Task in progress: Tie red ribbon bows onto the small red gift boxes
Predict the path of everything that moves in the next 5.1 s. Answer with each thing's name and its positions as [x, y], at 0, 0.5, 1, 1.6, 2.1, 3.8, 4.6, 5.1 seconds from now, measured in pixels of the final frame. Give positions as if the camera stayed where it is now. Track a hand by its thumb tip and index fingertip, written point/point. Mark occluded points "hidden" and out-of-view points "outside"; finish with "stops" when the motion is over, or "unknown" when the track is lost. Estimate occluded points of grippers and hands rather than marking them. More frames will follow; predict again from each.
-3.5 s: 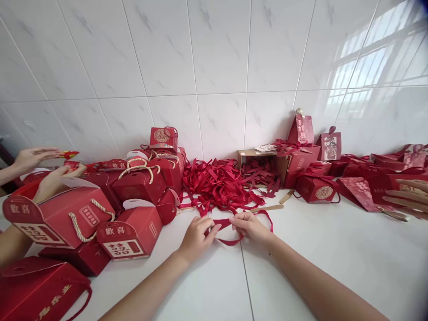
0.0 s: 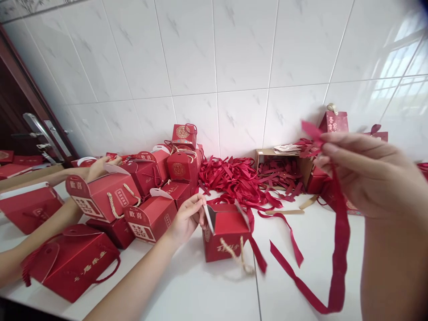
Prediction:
small red gift box with gold rope handle: [226, 232] [230, 229] [231, 232] [233, 235] [233, 235] [233, 236] [235, 247] [236, 253]
red satin ribbon: [341, 241] [293, 260] [287, 259] [281, 255] [278, 254] [314, 224] [253, 248] [253, 246]
left hand: [204, 200]/[204, 207] [219, 211]/[216, 189] [223, 219]/[232, 213] [224, 222]/[233, 216] [225, 222]/[235, 216] [224, 221]/[233, 210] [221, 217]/[218, 201] [219, 213]/[220, 224]
right hand: [324, 150]/[325, 138] [264, 212]/[256, 210] [250, 209]/[253, 219] [243, 214]/[236, 205] [245, 219]/[234, 213] [358, 176]/[337, 180] [227, 214]/[227, 204] [223, 218]/[223, 209]

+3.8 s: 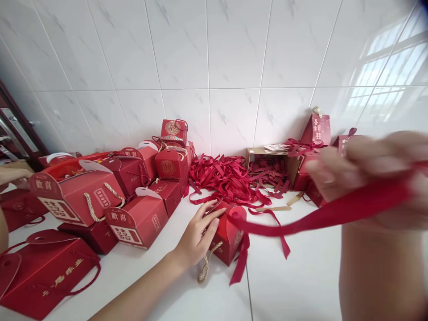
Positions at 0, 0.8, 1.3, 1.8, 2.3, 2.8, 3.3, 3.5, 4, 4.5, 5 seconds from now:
small red gift box with gold rope handle: [226, 235] [227, 247] [229, 252] [225, 252] [228, 249] [231, 238] [231, 235] [231, 233] stops
red satin ribbon: [308, 221] [245, 246] [246, 244] [246, 237] [245, 226] [244, 215] [239, 214] [240, 214] [243, 213] [242, 205] [249, 187]
left hand: [216, 220]/[225, 209] [213, 217]/[210, 200] [212, 212]/[212, 223] [205, 205]/[205, 209] [219, 218]/[216, 225] [206, 208]/[201, 216] [210, 213]/[204, 215] [204, 213]/[203, 213] [213, 225]/[204, 239] unknown
right hand: [349, 174]/[329, 178] [219, 213]/[220, 203] [215, 218]/[215, 208] [240, 213]/[255, 216] [243, 221]/[252, 217] [260, 214]/[269, 216] [252, 220]/[264, 229] [253, 218]/[265, 226] [254, 221]/[265, 242] [264, 193]/[262, 204] [253, 152]/[250, 157]

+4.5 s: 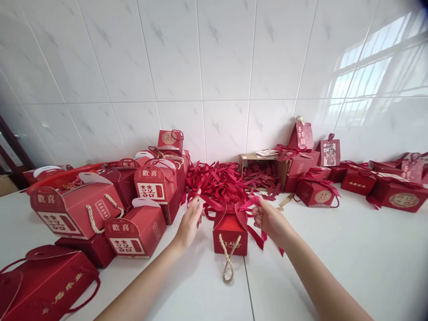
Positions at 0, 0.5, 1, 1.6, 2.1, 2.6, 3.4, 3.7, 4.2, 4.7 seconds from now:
red satin ribbon: [239, 209] [245, 191] [233, 186] [232, 175] [219, 180] [233, 169] [227, 177] [230, 185] [228, 216] [230, 220]
right hand: [258, 196]/[257, 207] [247, 160]/[244, 164] [225, 175]/[230, 187] [245, 162]/[240, 168] [258, 155]/[255, 157] [242, 167]/[242, 169] [240, 178]/[228, 175] [264, 175]/[259, 177] [259, 204]/[260, 208] unknown

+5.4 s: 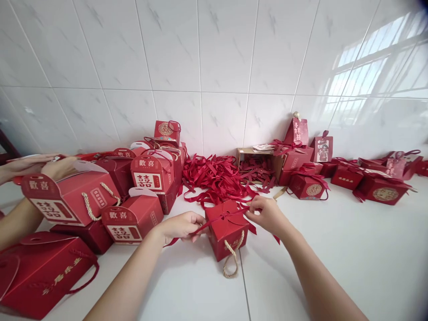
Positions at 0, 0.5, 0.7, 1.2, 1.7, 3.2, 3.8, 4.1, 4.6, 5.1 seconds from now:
small red gift box with gold rope handle: [227, 232] [222, 237] [221, 237] [225, 241] [226, 254] [225, 245] [224, 246] [222, 245] [305, 177] [378, 195]
red satin ribbon: [225, 216] [220, 214] [220, 212] [223, 213] [223, 225] [223, 221] [224, 220] [221, 219] [306, 168] [379, 181]
left hand: [210, 230]/[207, 232] [212, 210]/[218, 212] [219, 212]/[223, 210] [217, 218]/[227, 209] [220, 228]/[230, 232] [218, 216]/[202, 225] [214, 214]/[198, 224] [198, 193]/[203, 200] [195, 193]/[196, 196] [194, 199]/[186, 190]
right hand: [248, 211]/[256, 216] [222, 214]/[228, 220] [219, 213]/[226, 220] [221, 217]/[223, 219] [227, 236]/[232, 233] [242, 222]/[246, 229] [242, 225]/[249, 230] [248, 256]/[236, 198] [283, 182]/[325, 178] [246, 205]/[254, 192]

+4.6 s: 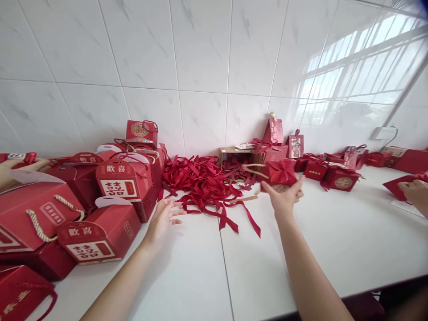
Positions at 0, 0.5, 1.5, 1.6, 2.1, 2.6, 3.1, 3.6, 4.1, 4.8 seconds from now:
small red gift box with gold rope handle: [280, 175] [333, 186] stops
red satin ribbon: [281, 166] [333, 174] stops
double-happiness gift box with red cord handle: [125, 178] [125, 178] [160, 177] [189, 191] [191, 220] [194, 222] [196, 223] stops
red satin ribbon: hidden hidden hidden hidden [245, 212] [231, 165] [237, 211] [238, 210] [234, 208] [230, 213]
left hand: [174, 198]/[176, 201] [174, 204]/[164, 196] [171, 196]/[138, 154] [188, 209]/[163, 168] [178, 230]/[181, 193] [181, 203]/[179, 191] [190, 205]/[182, 191] [194, 216]/[198, 212] stops
right hand: [261, 181]/[296, 175] [229, 205]/[237, 192] [232, 204]/[233, 197] [232, 204]/[232, 199] [230, 197]/[235, 204] [243, 159]/[237, 155] [224, 201]/[234, 203] [226, 198]/[234, 202] [222, 198]/[223, 202] [222, 197]/[217, 201]

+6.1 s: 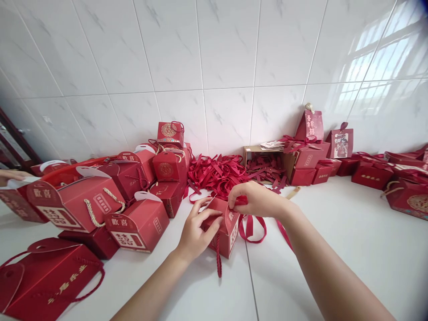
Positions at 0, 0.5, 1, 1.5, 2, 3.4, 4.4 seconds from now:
double-happiness gift box with red cord handle: [221, 227] [221, 228] [222, 228] [223, 232] [222, 236] [231, 245] [231, 245]
red satin ribbon: [251, 226] [252, 225] [245, 226] [239, 226] [237, 229] [243, 233] [244, 235]
left hand: [218, 217]/[222, 214] [218, 217]/[222, 214] [218, 217]/[223, 216] [215, 214]/[223, 214] [216, 215]/[222, 218] [206, 209]/[210, 218] [211, 209]/[211, 219]

